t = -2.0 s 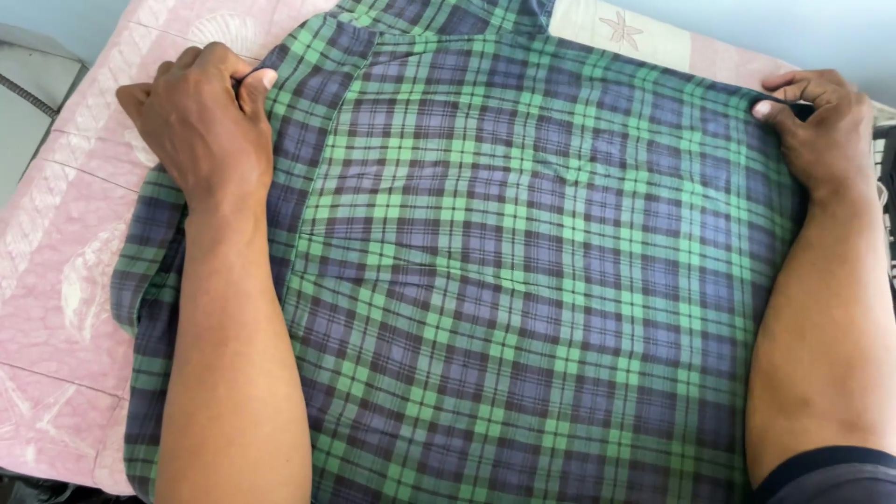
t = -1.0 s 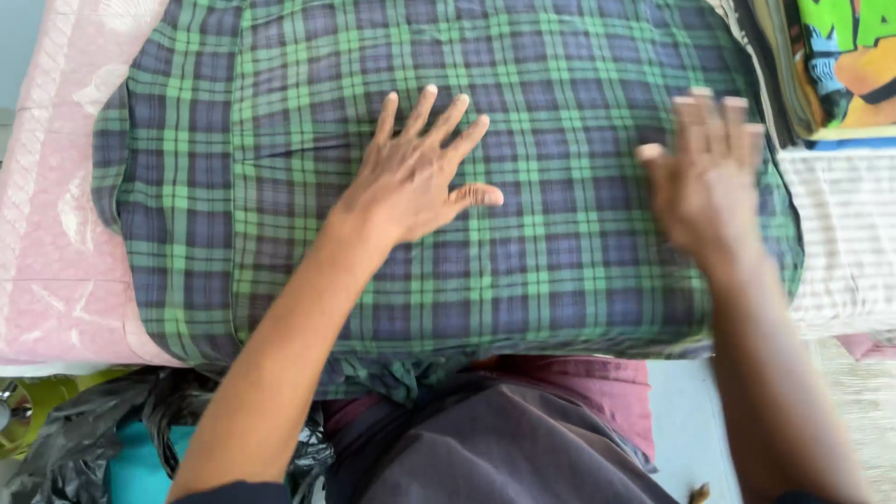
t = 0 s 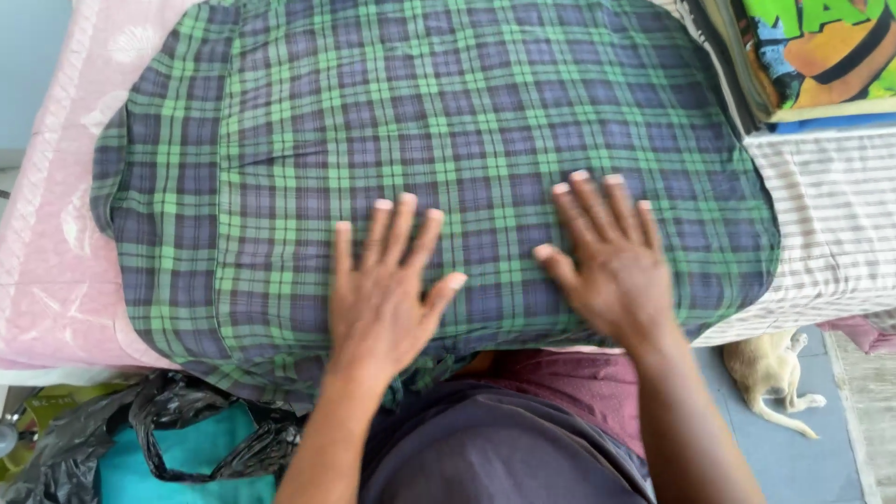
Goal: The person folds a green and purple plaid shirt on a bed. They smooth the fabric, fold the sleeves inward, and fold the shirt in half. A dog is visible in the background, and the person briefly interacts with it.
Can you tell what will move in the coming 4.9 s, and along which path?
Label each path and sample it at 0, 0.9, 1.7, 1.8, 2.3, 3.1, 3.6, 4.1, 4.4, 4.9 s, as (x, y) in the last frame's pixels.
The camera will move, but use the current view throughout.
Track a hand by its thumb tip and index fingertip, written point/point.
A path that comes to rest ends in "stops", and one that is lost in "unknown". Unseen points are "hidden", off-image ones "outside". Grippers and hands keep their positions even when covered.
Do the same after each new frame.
green and purple plaid shirt: (441, 175) (405, 176) (387, 210) (360, 229) (278, 240) (353, 204) (338, 220) (309, 231) (311, 228) (296, 242)
left hand: (459, 270)/(431, 207) (325, 282)/(295, 235) (247, 311)/(221, 282) (169, 318)/(150, 303) (113, 324)/(104, 294) (125, 211)/(119, 203) (160, 246)/(1, 245) (111, 246)/outside (160, 249)/outside (133, 264)/outside
right hand: (542, 245)/(565, 181) (696, 168)/(726, 133) (529, 221)/(551, 163) (510, 218)/(535, 164) (134, 313)/(92, 289) (191, 270)/(198, 259) (203, 282)/(174, 281) (179, 404)/(194, 370) (180, 391)/(199, 370) (154, 380)/(169, 375)

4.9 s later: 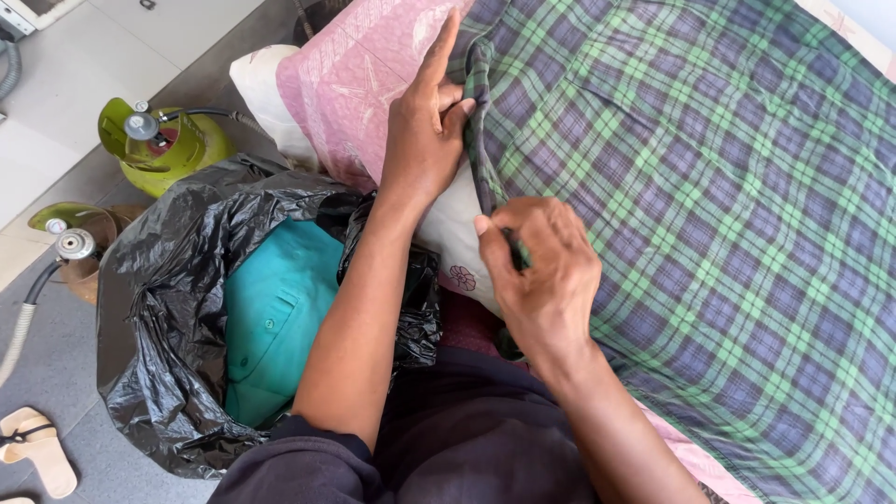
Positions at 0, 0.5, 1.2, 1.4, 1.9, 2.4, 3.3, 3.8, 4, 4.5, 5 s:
green and purple plaid shirt: (693, 210) (688, 218) (659, 234) (644, 227) (654, 219) (647, 219) (621, 228) (622, 169) (610, 156) (636, 186) (719, 235)
left hand: (469, 105)/(447, 18) (490, 133)/(459, 85) (481, 126)/(448, 65) (460, 118)/(436, 78) (524, 224)/(451, 176) (511, 275)/(488, 289) (407, 255)/(378, 218) (441, 163)/(419, 164) (440, 179)/(416, 178) (462, 183)/(428, 142) (698, 374)/(711, 305)
right hand: (486, 220)/(501, 225) (489, 213)/(491, 217) (510, 350)/(547, 375) (536, 346)/(522, 337) (521, 334)/(566, 252) (573, 302)/(582, 249) outside (470, 118)/(454, 92) (470, 107)/(460, 88) (655, 272)/(681, 205) outside

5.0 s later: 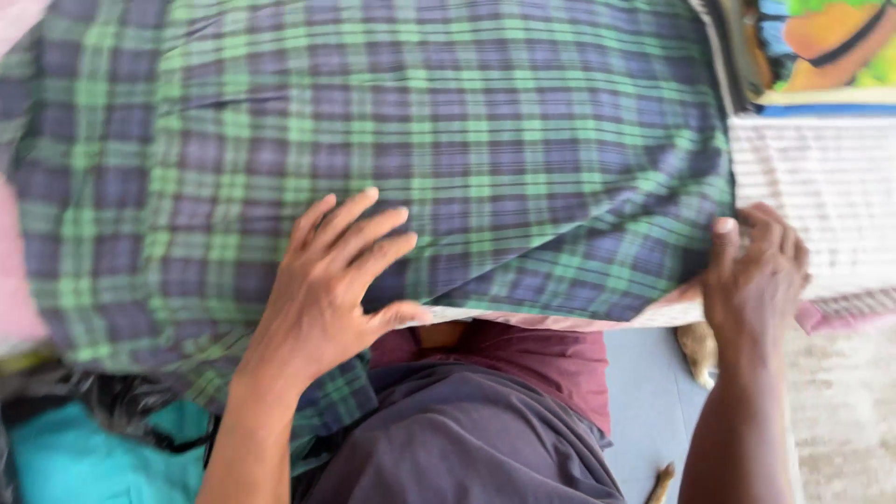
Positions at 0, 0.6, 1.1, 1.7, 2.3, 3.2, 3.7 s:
green and purple plaid shirt: (392, 154) (436, 166) (505, 148) (498, 147) (407, 139) (271, 92) (268, 72)
left hand: (432, 305)/(403, 235) (576, 286)/(565, 285) (657, 309)/(642, 309) (673, 334)/(652, 329) (291, 171)/(250, 126) outside outside
right hand: (716, 220)/(740, 216) (722, 273)/(717, 285) (722, 318)/(728, 300) (751, 263)/(779, 233) (661, 155)/(684, 121) outside outside

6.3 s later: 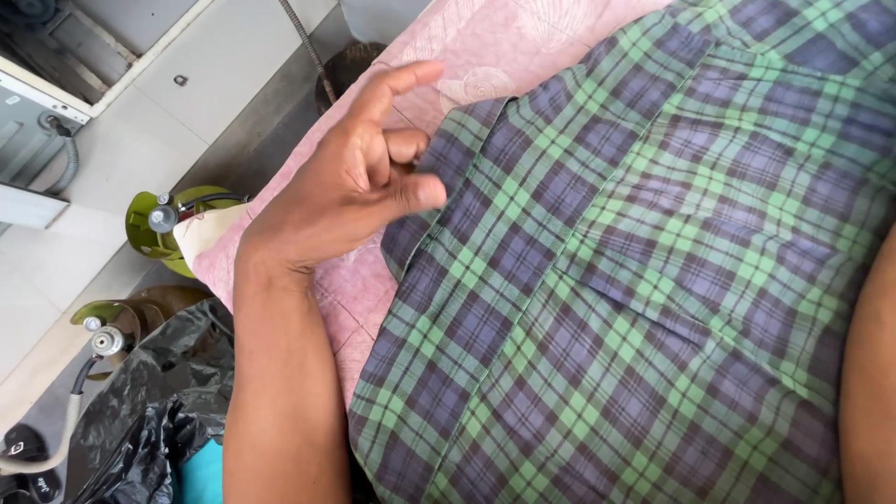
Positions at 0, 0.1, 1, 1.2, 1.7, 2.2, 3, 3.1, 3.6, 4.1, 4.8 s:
green and purple plaid shirt: (651, 287) (655, 292) (690, 360) (772, 434) outside outside outside outside outside outside outside
left hand: (442, 187)/(435, 72) (452, 209)/(454, 87) (692, 478)/(697, 323) outside outside/(715, 482) outside outside/(652, 456) outside outside/(620, 466) outside outside

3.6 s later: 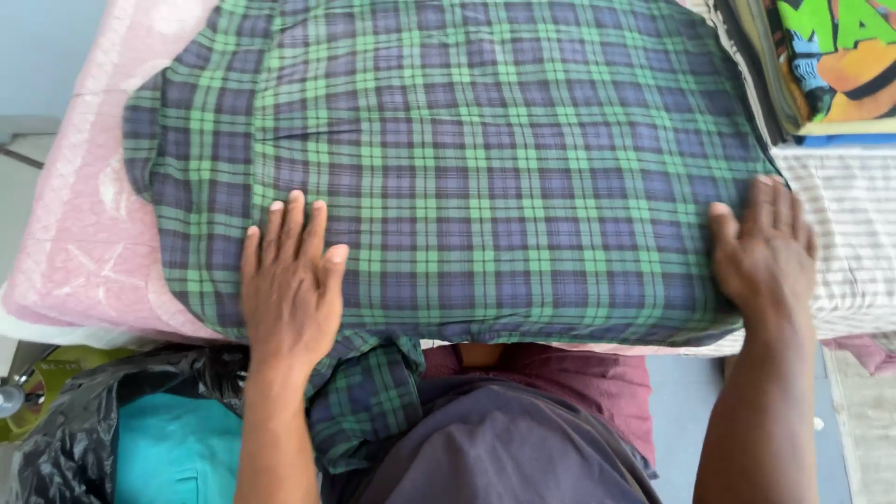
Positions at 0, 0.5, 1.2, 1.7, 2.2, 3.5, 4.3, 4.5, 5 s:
green and purple plaid shirt: (455, 161) (459, 168) (461, 178) (470, 185) (469, 153) (478, 108) (425, 106) (380, 124) (386, 89)
left hand: (347, 239)/(322, 196) (417, 266)/(383, 204) (456, 320)/(464, 302) (378, 350)/(414, 301) (243, 254)/(295, 211) (246, 173)/(211, 124) (179, 206)/(130, 166) (182, 214)/(156, 197) (213, 207)/(185, 179)
right hand: (705, 201)/(744, 167) (615, 230)/(642, 177) (511, 334)/(490, 309) (673, 288)/(669, 297) (752, 198)/(753, 187) (761, 157)/(759, 133) (360, 266)/(304, 246) (273, 286)/(255, 284) outside

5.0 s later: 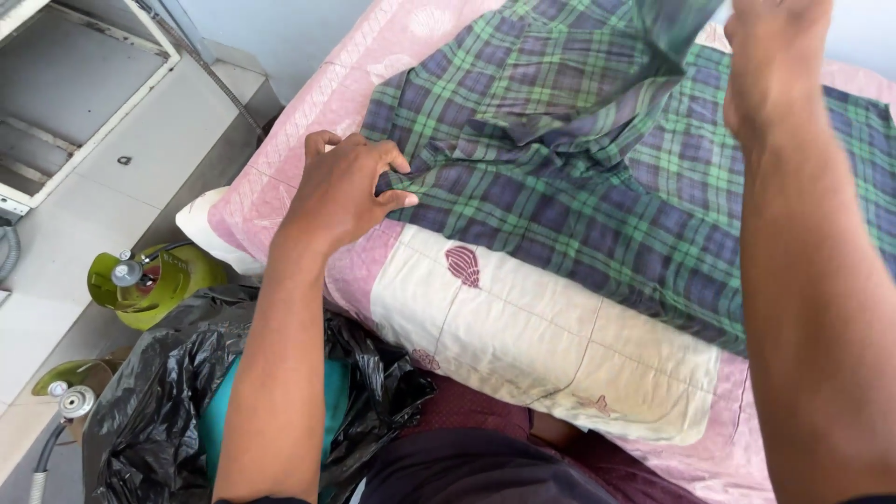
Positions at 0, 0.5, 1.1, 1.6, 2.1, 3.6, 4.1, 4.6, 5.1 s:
green and purple plaid shirt: (630, 161) (624, 158) (635, 168) (661, 181) (637, 163) (657, 177) (666, 185) stops
left hand: (415, 202)/(404, 170) (421, 203)/(415, 119) (440, 167)/(425, 125) (434, 169)/(447, 158) (349, 157)/(324, 135) (407, 215)/(422, 200) (388, 213)/(415, 191) (407, 215)/(420, 199) (427, 190)/(390, 213)
right hand: (707, 20)/outside (574, 138)/(542, 58) (645, 90)/(662, 90) (695, 240)/(711, 226) (657, 253)/(645, 202) (774, 155)/(770, 163) (742, 214)/(695, 194) (769, 244)/(714, 211) outside

